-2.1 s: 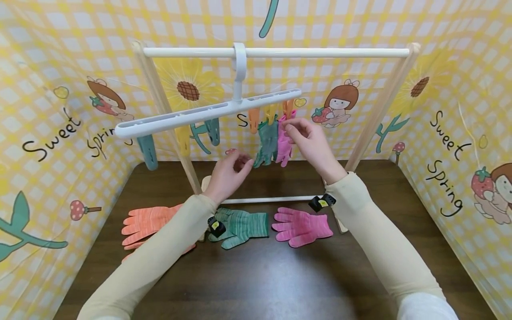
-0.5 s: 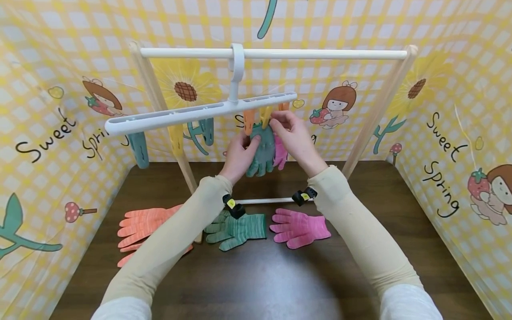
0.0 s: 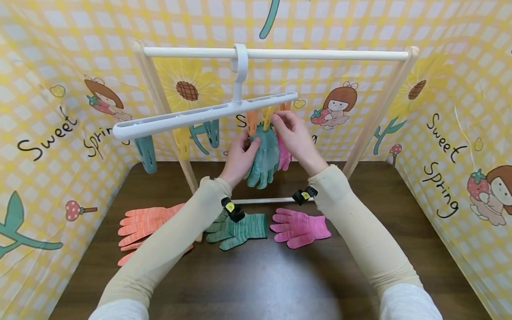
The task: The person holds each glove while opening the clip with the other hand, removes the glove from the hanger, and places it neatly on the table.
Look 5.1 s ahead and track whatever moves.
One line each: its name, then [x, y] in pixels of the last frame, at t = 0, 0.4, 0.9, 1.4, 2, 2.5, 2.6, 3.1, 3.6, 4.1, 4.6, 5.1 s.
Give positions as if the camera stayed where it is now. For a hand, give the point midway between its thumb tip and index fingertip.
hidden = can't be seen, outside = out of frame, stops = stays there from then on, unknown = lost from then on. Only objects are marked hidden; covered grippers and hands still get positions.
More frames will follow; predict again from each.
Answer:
green knit glove: [265, 156] [267, 162] [265, 160] [265, 161] [261, 176] [254, 183] [254, 184] [254, 191] [252, 198] [249, 207] [251, 233] [247, 260]
left hand: [252, 135] [251, 137] [247, 148] [248, 151] [249, 162] [245, 169] [245, 171] [246, 176] [245, 183] [243, 193] [248, 219] [246, 242]
right hand: [264, 116] [261, 116] [262, 118] [263, 117] [266, 117] [268, 119] [268, 119] [270, 121] [268, 128] [272, 140] [283, 154] [292, 160]

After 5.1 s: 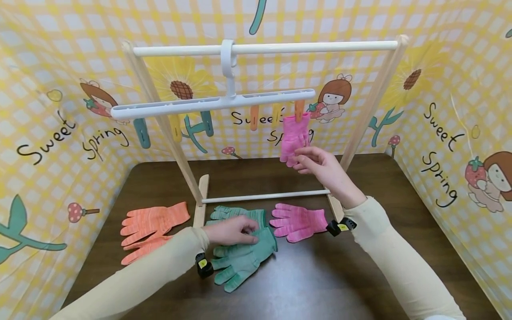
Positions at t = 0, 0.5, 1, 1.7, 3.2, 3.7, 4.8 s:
green knit glove: [246, 255] [242, 262] stops
pink knit glove: [294, 139] [294, 139] [294, 139] [294, 139] [294, 139] [294, 139] [277, 128]
left hand: [245, 238] [244, 242] [247, 242] [247, 240] [261, 168] [262, 148] [272, 127]
right hand: [288, 155] [289, 157] [288, 160] [287, 161] [290, 133] [291, 120] [291, 115]

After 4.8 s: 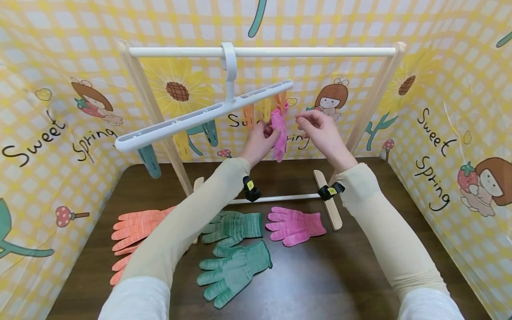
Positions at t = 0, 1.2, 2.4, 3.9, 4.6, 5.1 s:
pink knit glove: [279, 133] [293, 150] [292, 158] [290, 193] [301, 233] [306, 254]
left hand: [269, 130] [286, 142] [283, 148] [280, 187] [295, 222] [299, 241]
right hand: [288, 118] [289, 108] [290, 110] [289, 123] [294, 153] [295, 158]

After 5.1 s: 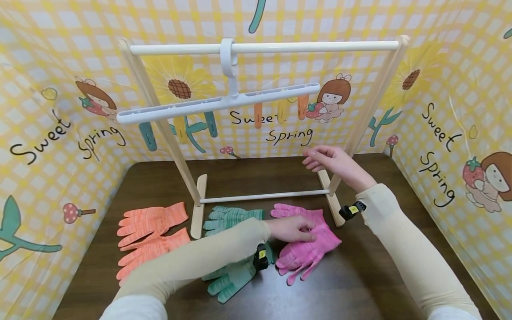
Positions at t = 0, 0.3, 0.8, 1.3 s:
pink knit glove: [308, 250] [307, 254] [312, 260] [312, 260]
right hand: [298, 154] [297, 155] [303, 164] [309, 177]

